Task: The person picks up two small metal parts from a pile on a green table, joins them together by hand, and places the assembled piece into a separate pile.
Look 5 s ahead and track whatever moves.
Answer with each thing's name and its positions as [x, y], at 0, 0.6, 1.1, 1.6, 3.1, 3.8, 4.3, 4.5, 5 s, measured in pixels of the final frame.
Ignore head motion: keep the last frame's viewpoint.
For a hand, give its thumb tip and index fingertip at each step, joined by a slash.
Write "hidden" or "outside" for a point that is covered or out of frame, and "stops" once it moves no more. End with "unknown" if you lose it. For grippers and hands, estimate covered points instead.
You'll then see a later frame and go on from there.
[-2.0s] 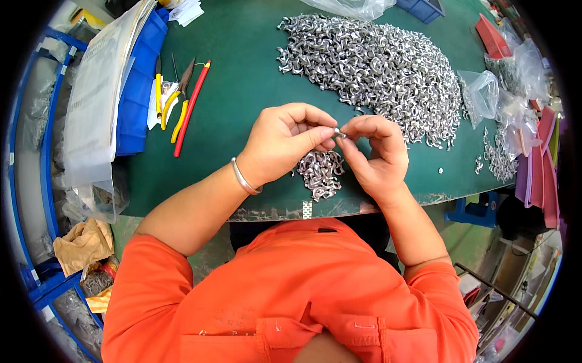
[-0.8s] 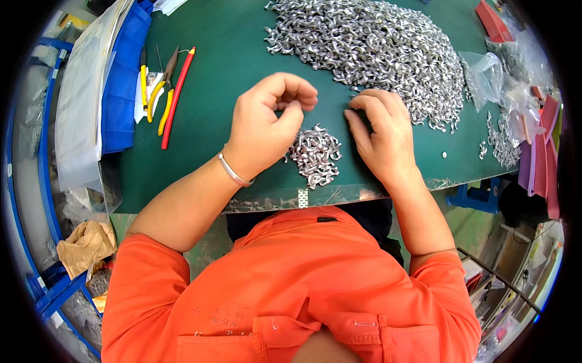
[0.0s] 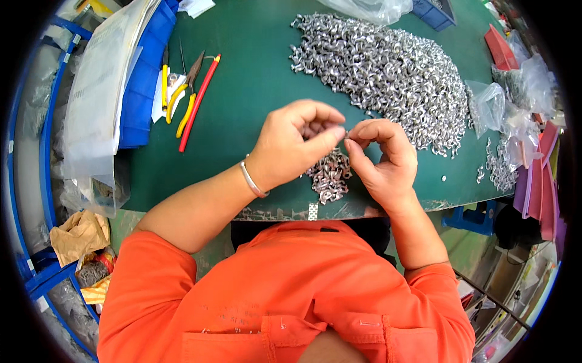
small curved metal part: hidden hidden hidden hidden [348, 141] [333, 133] [333, 128] [333, 127] [333, 122]
small curved metal part: hidden hidden hidden hidden hidden hidden [349, 131] [349, 134] [341, 146]
left hand: [334, 131]/[337, 120] [336, 137]/[340, 127] [334, 136]/[333, 107] [324, 134]/[326, 115] [343, 145]/[344, 122] [328, 125]/[335, 118] [339, 138]/[342, 128] [335, 138]/[339, 123] [330, 125]/[327, 104]
right hand: [347, 144]/[358, 138] [344, 142]/[360, 133] [343, 144]/[358, 136] [491, 115]/[494, 111] [354, 148]/[366, 148] [377, 121]/[380, 122] [353, 139]/[369, 136] [354, 143]/[370, 140] [350, 156]/[359, 157]

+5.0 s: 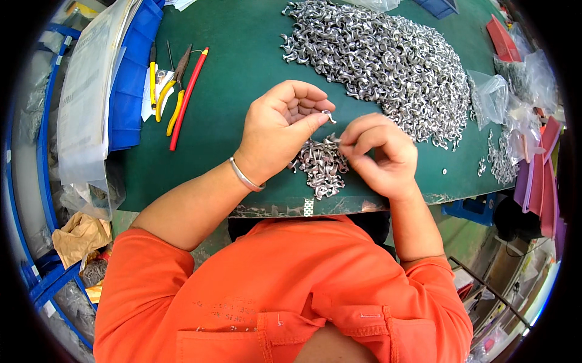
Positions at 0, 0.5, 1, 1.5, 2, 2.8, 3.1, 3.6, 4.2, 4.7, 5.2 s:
small curved metal part: [328, 115] [337, 128] hidden hidden hidden hidden hidden hidden hidden hidden hidden
small curved metal part: hidden hidden hidden hidden hidden hidden hidden [313, 76] [334, 94] [340, 94] [341, 99]
left hand: [325, 118]/[322, 96] [331, 131]/[331, 103] [312, 135]/[327, 132] [343, 62]/[341, 52] [342, 91]/[343, 82] [332, 99]/[328, 67] [330, 96]/[329, 69] [301, 80]/[303, 71] [326, 99]/[327, 76] [332, 100]/[330, 87] [327, 104]/[331, 98]
right hand: [347, 150]/[356, 152] [341, 137]/[355, 131] [375, 100]/[377, 98] [366, 84]/[368, 81] [352, 98]/[366, 77] [346, 104]/[356, 91] [345, 107]/[358, 96] [324, 134]/[331, 127] [339, 101]/[347, 88] [345, 101]/[359, 83] [342, 107]/[359, 86]

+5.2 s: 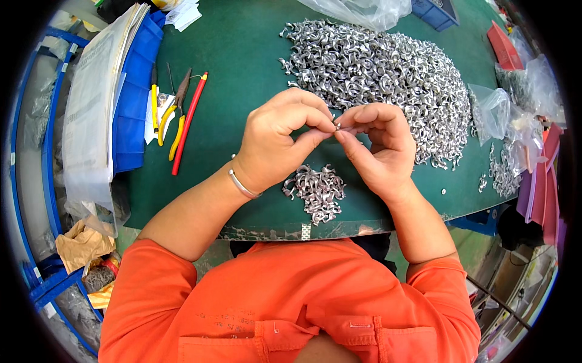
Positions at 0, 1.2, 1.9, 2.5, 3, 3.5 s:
small curved metal part: [337, 127] [394, 125] hidden hidden hidden hidden
small curved metal part: hidden hidden hidden [308, 106] [332, 119] [340, 128]
left hand: [324, 131]/[327, 127] [313, 94]/[320, 86] [335, 140]/[334, 132] [300, 107]/[298, 103] [321, 120]/[319, 102] [329, 135]/[327, 121]
right hand: [338, 135]/[356, 113] [388, 99]/[382, 99] [340, 130]/[330, 127] [495, 109]/[494, 102] [348, 124]/[344, 109] [341, 134]/[340, 121]

